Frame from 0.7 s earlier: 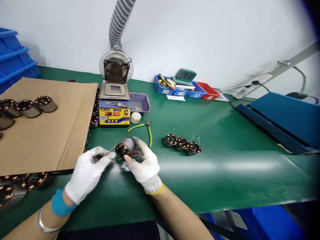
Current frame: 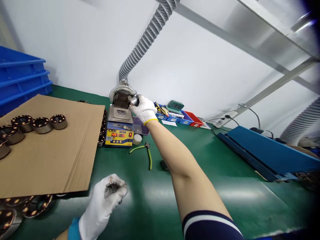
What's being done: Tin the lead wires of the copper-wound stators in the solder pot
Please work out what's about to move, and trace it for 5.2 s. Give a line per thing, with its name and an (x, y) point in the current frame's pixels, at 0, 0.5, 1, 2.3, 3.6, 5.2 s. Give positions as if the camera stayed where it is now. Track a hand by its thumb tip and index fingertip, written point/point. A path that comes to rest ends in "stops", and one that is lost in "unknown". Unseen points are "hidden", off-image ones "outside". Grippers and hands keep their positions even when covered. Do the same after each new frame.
copper-wound stator: (134, 101) (123, 104) (128, 101) (133, 103) (128, 103) (200, 180)
copper-wound stator: (3, 149) (3, 149) (3, 149) (3, 149) (3, 149) outside
left hand: (126, 186)/(121, 194) (125, 181)/(124, 190) (122, 177)/(121, 176) (125, 184)/(121, 161) (125, 186)/(125, 164) (12, 153)/outside
right hand: (131, 106)/(135, 99) (121, 111)/(125, 104) (126, 106)/(130, 100) (129, 109)/(134, 100) (126, 107)/(129, 101) (175, 171)/(176, 160)

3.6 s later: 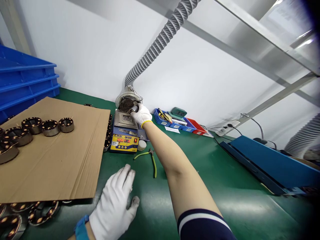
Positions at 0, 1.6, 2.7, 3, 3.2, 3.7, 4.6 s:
copper-wound stator: (134, 109) (207, 191) stops
copper-wound stator: (7, 152) outside (134, 185) (145, 178) (142, 183) (146, 179) (139, 108)
left hand: (132, 194)/(133, 171) (22, 155)/(3, 152) (129, 195)/(127, 191) (128, 205)/(120, 199) (134, 186)/(128, 187) (134, 192)/(126, 193) (128, 193)/(124, 201)
right hand: (133, 112)/(135, 107) (184, 181)/(183, 169) (132, 197)/(137, 175) (141, 187)/(146, 169) (136, 193)/(141, 173) (141, 188)/(146, 170) (135, 113)/(141, 106)

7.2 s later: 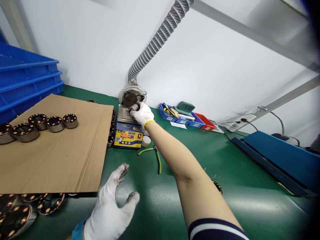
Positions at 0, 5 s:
copper-wound stator: (135, 107) (223, 193)
left hand: (131, 189)/(124, 166) (77, 130)/(64, 125)
right hand: (132, 111)/(136, 103) (207, 197)/(209, 188)

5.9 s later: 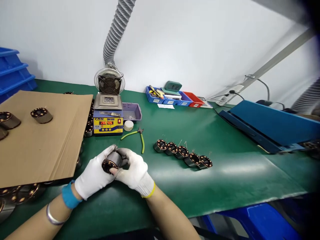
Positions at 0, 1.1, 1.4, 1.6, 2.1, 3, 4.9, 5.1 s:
copper-wound stator: (112, 163) (118, 153) (119, 153) (123, 145) (111, 86) (104, 90) (106, 175) (111, 150)
left hand: (115, 168)/(114, 145) (101, 162)/(95, 163) (106, 164)/(104, 171) (95, 164)/(95, 171) (107, 177)/(107, 169) (105, 180)/(106, 169) (114, 179)/(114, 153) (111, 170)/(104, 148)
right hand: (111, 171)/(115, 151) (117, 160)/(125, 144) (117, 160)/(126, 144) (122, 151)/(131, 138) (110, 93)/(113, 81) (105, 97)/(106, 86) (104, 174)/(107, 170) (108, 146)/(110, 138)

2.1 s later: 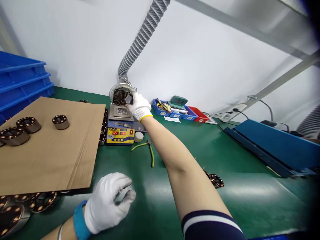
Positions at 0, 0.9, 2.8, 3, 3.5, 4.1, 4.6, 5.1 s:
copper-wound stator: (129, 99) (121, 102) (124, 188) (128, 161) (124, 101) (124, 103) (125, 100) (125, 103)
left hand: (128, 191)/(129, 183) (127, 194)/(130, 182) (133, 193)/(131, 165) (128, 183)/(119, 159) (127, 192)/(127, 169) (128, 196)/(128, 171) stops
right hand: (127, 105)/(131, 94) (122, 108)/(123, 98) (123, 187)/(122, 182) (127, 158)/(126, 149) (122, 104)/(126, 97) (122, 106)/(126, 100) (122, 104)/(127, 97) (122, 106)/(126, 100)

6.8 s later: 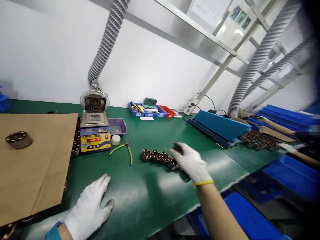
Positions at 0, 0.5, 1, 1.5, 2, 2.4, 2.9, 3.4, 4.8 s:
copper-wound stator: (188, 163) (189, 170) stops
flat metal scraper: (96, 131) (97, 132) (106, 112) (106, 116) (103, 115) (100, 114) stops
left hand: (109, 197)/(110, 177) (104, 205)/(109, 180) (100, 207)/(109, 180) (101, 208)/(110, 181) (101, 208)/(110, 181) (102, 207)/(110, 180) stops
right hand: (170, 151)/(173, 145) (105, 134)/(101, 129) (108, 112)/(106, 110) (108, 115)/(107, 113) (106, 117)/(105, 114) (104, 117)/(101, 114) stops

